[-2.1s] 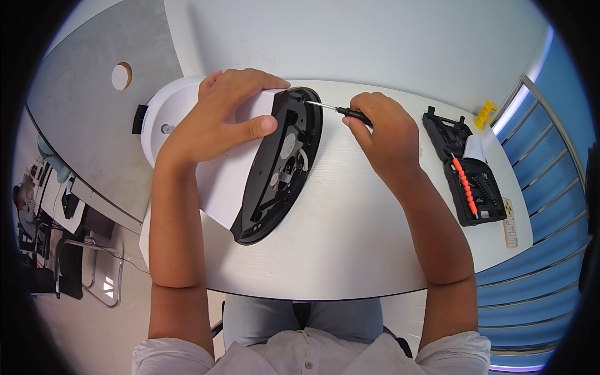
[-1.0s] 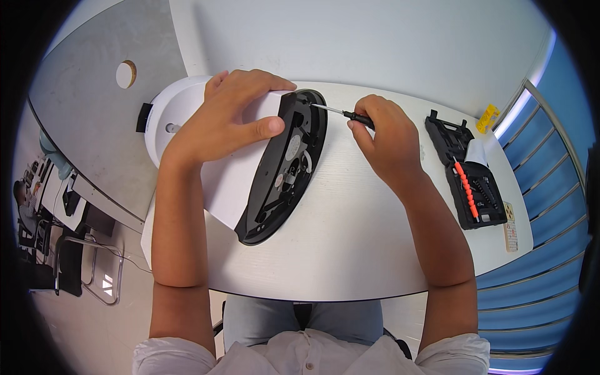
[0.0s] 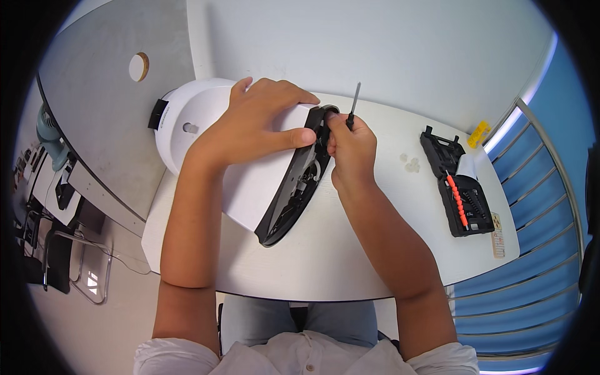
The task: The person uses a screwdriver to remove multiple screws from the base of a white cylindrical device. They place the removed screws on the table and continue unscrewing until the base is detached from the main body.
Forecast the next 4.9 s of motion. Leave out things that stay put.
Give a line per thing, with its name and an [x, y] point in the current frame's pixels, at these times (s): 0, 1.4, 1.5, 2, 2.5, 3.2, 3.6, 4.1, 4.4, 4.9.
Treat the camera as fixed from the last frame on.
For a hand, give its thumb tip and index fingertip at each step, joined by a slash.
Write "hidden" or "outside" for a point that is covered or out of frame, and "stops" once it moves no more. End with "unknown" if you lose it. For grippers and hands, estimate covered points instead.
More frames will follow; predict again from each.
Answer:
white cylindrical device with black base: [251, 163] [251, 163] [251, 163] [252, 164] [264, 163] [290, 168] [289, 167] [281, 165] stops
black-handled screwdriver: [351, 118] [350, 123] [350, 125] [380, 156] [374, 134] [312, 216] [302, 227] [307, 212] [316, 197] [312, 194]
left hand: [315, 140]/[305, 106] [315, 140]/[306, 107] [315, 140]/[305, 107] [315, 140]/[306, 106] [308, 138]/[304, 103] [310, 131]/[308, 98] [304, 124]/[302, 97] [284, 108]/[293, 92] [285, 109]/[293, 93] [286, 112]/[294, 95]
right hand: [330, 114]/[329, 122] [329, 118]/[329, 121] [329, 120]/[331, 123] [376, 162]/[380, 162] [378, 144]/[372, 141] [322, 224]/[320, 218] [312, 236]/[310, 229] [316, 224]/[317, 217] [321, 209]/[323, 201] [320, 209]/[319, 198]

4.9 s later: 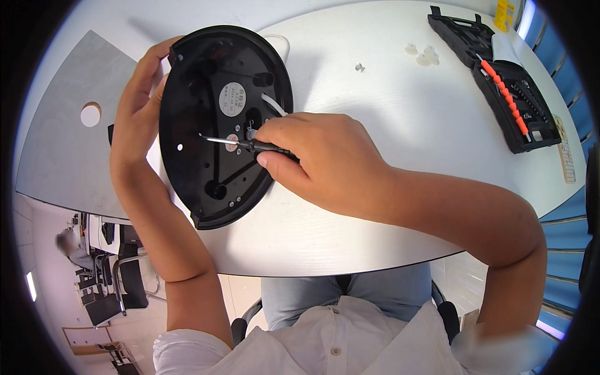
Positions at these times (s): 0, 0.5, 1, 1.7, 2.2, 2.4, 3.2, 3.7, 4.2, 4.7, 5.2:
white cylindrical device with black base: [216, 126] [216, 126] [214, 126] [209, 125] [205, 126] [203, 129] [207, 129] stops
black-handled screwdriver: [253, 145] [253, 141] [228, 142] [240, 136] [218, 144] [242, 135] [236, 135] [238, 138] [242, 142] stops
right hand: [270, 161]/[270, 146] [273, 151]/[271, 138] [270, 158]/[275, 155] [258, 140]/[284, 159] [262, 160]/[265, 151] [264, 142]/[276, 135] [276, 147]/[276, 139] [288, 148]/[271, 140] [274, 158]/[273, 133] stops

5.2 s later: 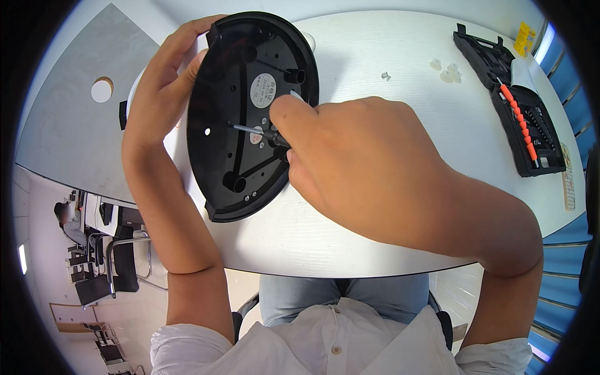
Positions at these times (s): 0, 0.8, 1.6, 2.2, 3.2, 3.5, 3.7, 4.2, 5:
black-handled screwdriver: [274, 136] [279, 127] [280, 132] [279, 127] [281, 128] [282, 131] [283, 131] [302, 114] [279, 120]
left hand: [213, 56]/[227, 26] [214, 53]/[227, 29] [219, 56]/[229, 26] [216, 54]/[226, 27] [214, 55]/[226, 27] [216, 55]/[228, 27] [216, 55]/[228, 27] [217, 56]/[229, 26] [227, 53]/[233, 25]
right hand: [308, 156]/[309, 135] [301, 133]/[312, 124] [311, 148]/[305, 121] [311, 137]/[302, 117] [305, 141]/[302, 118] [302, 142]/[303, 123] [303, 142]/[306, 124] [295, 117]/[313, 109] [275, 113]/[280, 99]

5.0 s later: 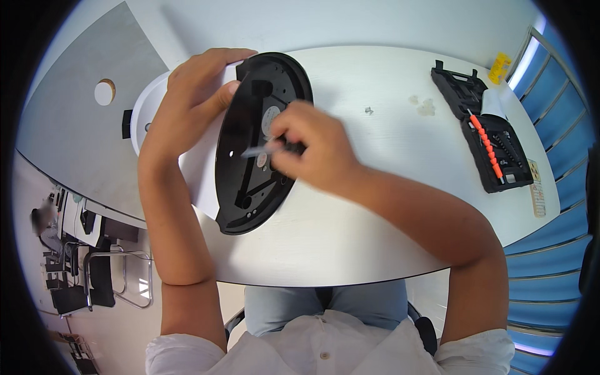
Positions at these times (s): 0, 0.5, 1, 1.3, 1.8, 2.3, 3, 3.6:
black-handled screwdriver: [281, 146] [377, 99] [368, 70] [314, 99] [284, 82] [285, 86] [281, 86] [285, 76]
left hand: [246, 82]/[253, 56] [243, 84]/[250, 56] [248, 83]/[252, 56] [244, 87]/[246, 57] [235, 91]/[234, 60] [235, 93]/[234, 60] [239, 94]/[238, 60] [241, 95]/[240, 60]
right hand: [278, 140]/[284, 128] [379, 107]/[380, 107] [377, 73]/[378, 81] [323, 107]/[326, 94] [315, 96]/[321, 103] [305, 101]/[319, 97] [304, 113]/[318, 98] [310, 85]/[308, 78]

